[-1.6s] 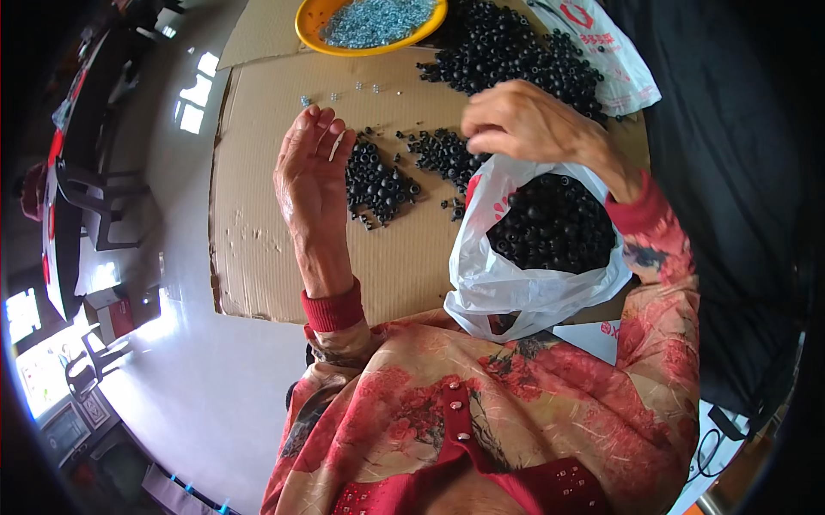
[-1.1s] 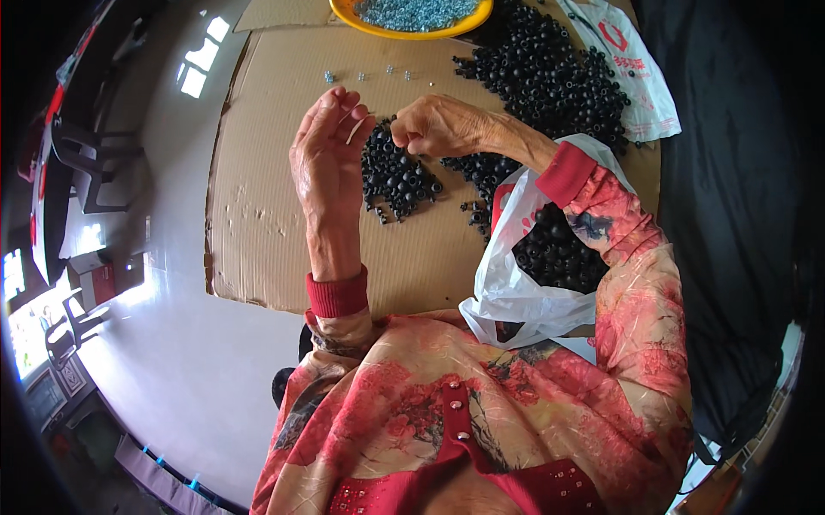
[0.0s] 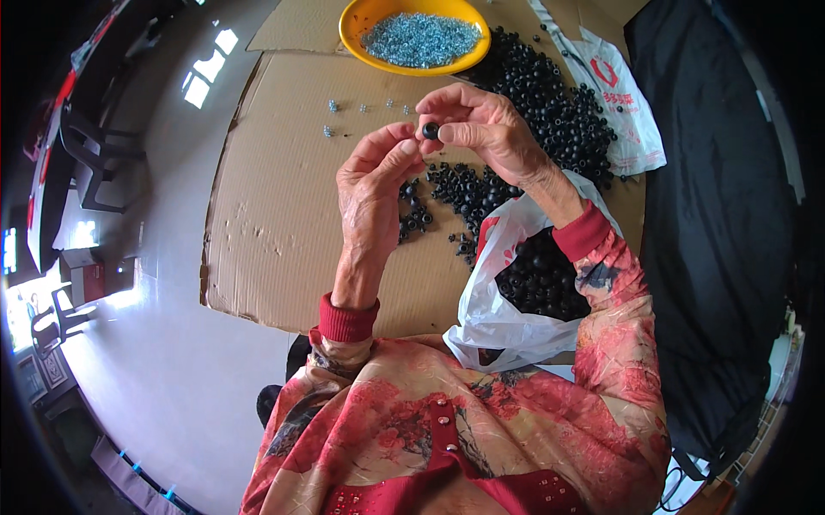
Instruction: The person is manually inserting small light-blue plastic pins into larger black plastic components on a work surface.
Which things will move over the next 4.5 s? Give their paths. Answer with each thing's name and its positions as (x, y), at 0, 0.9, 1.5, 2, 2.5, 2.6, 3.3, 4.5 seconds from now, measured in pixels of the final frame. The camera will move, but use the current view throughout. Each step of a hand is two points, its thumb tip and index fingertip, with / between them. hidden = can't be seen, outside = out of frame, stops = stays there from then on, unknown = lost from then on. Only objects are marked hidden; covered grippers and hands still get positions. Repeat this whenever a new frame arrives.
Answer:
black round plastic shell: (431, 130) (376, 127) (373, 129) (394, 131) (397, 128) (388, 127) (369, 130) (449, 139)
small light-blue pin: (406, 109) (406, 109) (404, 119) (403, 130) hidden hidden hidden hidden
left hand: (408, 140)/(410, 129) (366, 133)/(382, 127) (362, 139)/(380, 125) (380, 139)/(397, 134) (385, 139)/(405, 135) (378, 137)/(401, 133) (355, 136)/(374, 128) (426, 144)/(448, 145)
right hand: (443, 130)/(423, 110) (429, 105)/(420, 88) (410, 111)/(411, 105) (409, 130)/(411, 125) (403, 132)/(409, 122) (395, 136)/(401, 122) (420, 154)/(426, 149) (474, 137)/(470, 126)

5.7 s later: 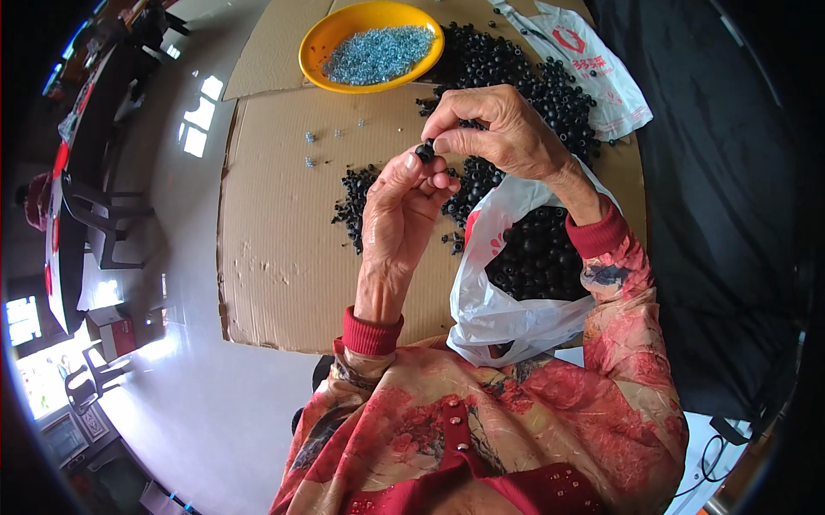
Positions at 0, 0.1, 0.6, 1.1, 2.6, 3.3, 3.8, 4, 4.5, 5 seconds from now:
black round plastic shell: hidden hidden hidden hidden hidden hidden (423, 120) (422, 128) (397, 144) (398, 156)
left hand: (406, 160)/(426, 151) (405, 161)/(425, 152) (409, 161)/(428, 160) (412, 162)/(427, 151) (369, 149)/(389, 147) (369, 156)/(382, 152) (382, 157)/(392, 152) (393, 156)/(401, 152) (387, 152)/(403, 147) (385, 155)/(397, 151)
right hand: (438, 143)/(434, 137) (438, 145)/(433, 138) (440, 143)/(436, 137) (438, 159)/(435, 138) (517, 156)/(524, 147) (460, 114)/(454, 107) (427, 121)/(419, 117) (421, 125)/(415, 124) (401, 147)/(387, 135) (404, 156)/(404, 148)

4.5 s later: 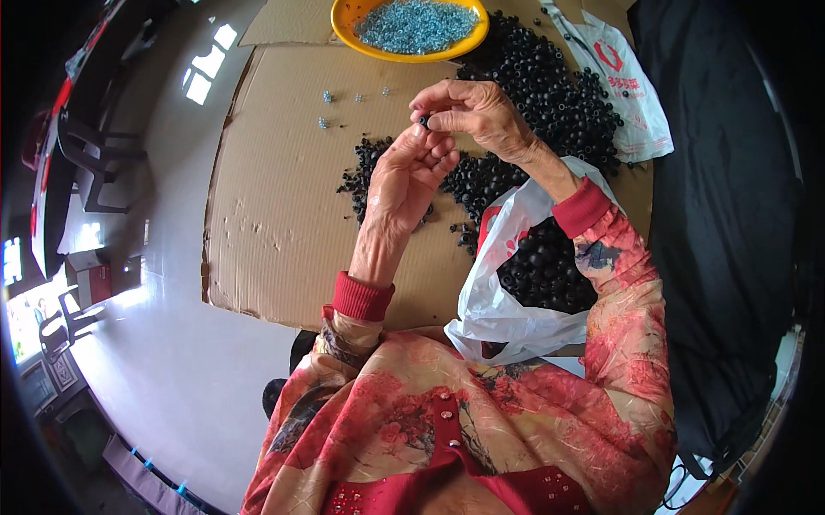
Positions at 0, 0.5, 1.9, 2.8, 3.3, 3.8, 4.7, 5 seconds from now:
black round plastic shell: (425, 121) (425, 134) (354, 121) (381, 123) (394, 130) (391, 121) (402, 121) (417, 123)
small light-blue pin: (385, 91) (385, 91) (385, 91) (395, 112) hidden hidden hidden hidden
left hand: (413, 127)/(431, 125) (410, 130)/(423, 128) (334, 118)/(355, 113) (356, 120)/(383, 113) (376, 124)/(394, 123) (384, 126)/(399, 112) (388, 127)/(406, 115) (401, 128)/(422, 115)
right hand: (430, 124)/(417, 110) (432, 134)/(435, 126) (438, 102)/(434, 99) (402, 111)/(403, 108) (401, 130)/(409, 122) (401, 121)/(406, 116) (453, 118)/(452, 117) (454, 112)/(443, 102)

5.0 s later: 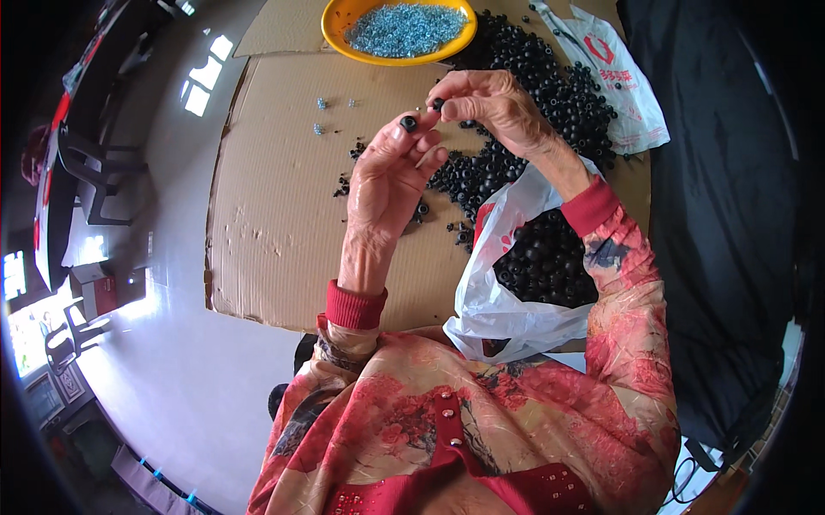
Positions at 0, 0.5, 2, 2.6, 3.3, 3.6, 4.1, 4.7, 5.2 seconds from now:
black round plastic shell: (409, 124) (424, 128) (445, 130) (447, 131) (449, 133) (454, 135) (454, 137) (460, 138) (463, 143)
small black plastic insert: (437, 103) (440, 121) (455, 124) (456, 124) (458, 125) (461, 127) (461, 128) hidden hidden
left hand: (392, 129)/(413, 116) (409, 131)/(433, 120) (431, 136)/(448, 122) (435, 138)/(447, 125) (428, 135)/(450, 126) (434, 138)/(455, 131) (435, 141)/(454, 131) (438, 143)/(457, 136) (442, 149)/(459, 139)
right hand: (443, 111)/(433, 102) (449, 129)/(442, 114) (465, 123)/(456, 116) (456, 123)/(455, 121) (466, 123)/(464, 117) (471, 127)/(465, 120) (472, 131)/(467, 119) (473, 148)/(472, 125) (473, 155)/(472, 136)

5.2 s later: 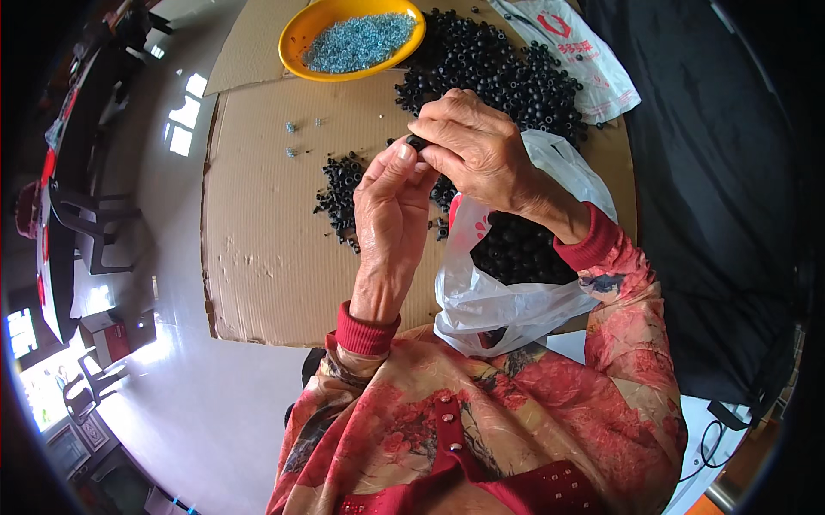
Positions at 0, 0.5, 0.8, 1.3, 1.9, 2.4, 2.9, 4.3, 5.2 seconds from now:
black round plastic shell: (416, 142) (421, 146) (502, 194) hidden hidden hidden hidden hidden hidden
black round plastic shell: hidden hidden hidden hidden (412, 123) (393, 143) (388, 142) (385, 147) (285, 148)
left hand: (398, 151)/(413, 138) (403, 153)/(416, 142) (355, 147)/(368, 138) (359, 150)/(372, 143) (370, 150)/(379, 143) (381, 150)/(397, 140) (368, 146)/(389, 138) (370, 150)/(394, 141) (275, 158)/(286, 147)
right hand: (428, 151)/(421, 132) (430, 150)/(421, 134) (509, 199)/(508, 182) (467, 116)/(465, 115) (419, 129)/(414, 119) (405, 152)/(390, 135) (399, 146)/(388, 132) (399, 152)/(389, 137) (382, 119)/(382, 113)

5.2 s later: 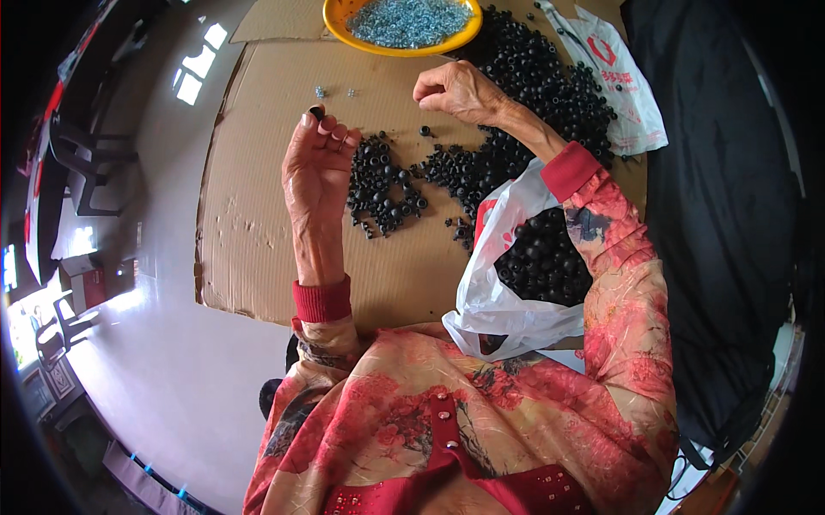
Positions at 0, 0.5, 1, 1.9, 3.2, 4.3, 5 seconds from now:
black round plastic shell: (316, 113) (314, 119) (369, 119) (415, 122) (378, 115) (368, 116) (408, 123)
small light-blue pin: (351, 93) (363, 98) (379, 106) hidden hidden hidden hidden
left hand: (303, 122)/(317, 113) (304, 129)/(316, 114) (357, 128)/(370, 111) (412, 128)/(418, 109) (367, 122)/(379, 110) (360, 126)/(367, 110) (396, 132)/(410, 120)
right hand: (420, 104)/(420, 98) (352, 95)/(348, 89) (386, 109)/(391, 105) (427, 132)/(415, 114) (448, 104)/(456, 104) (473, 112)/(474, 116) (454, 109)/(451, 103)

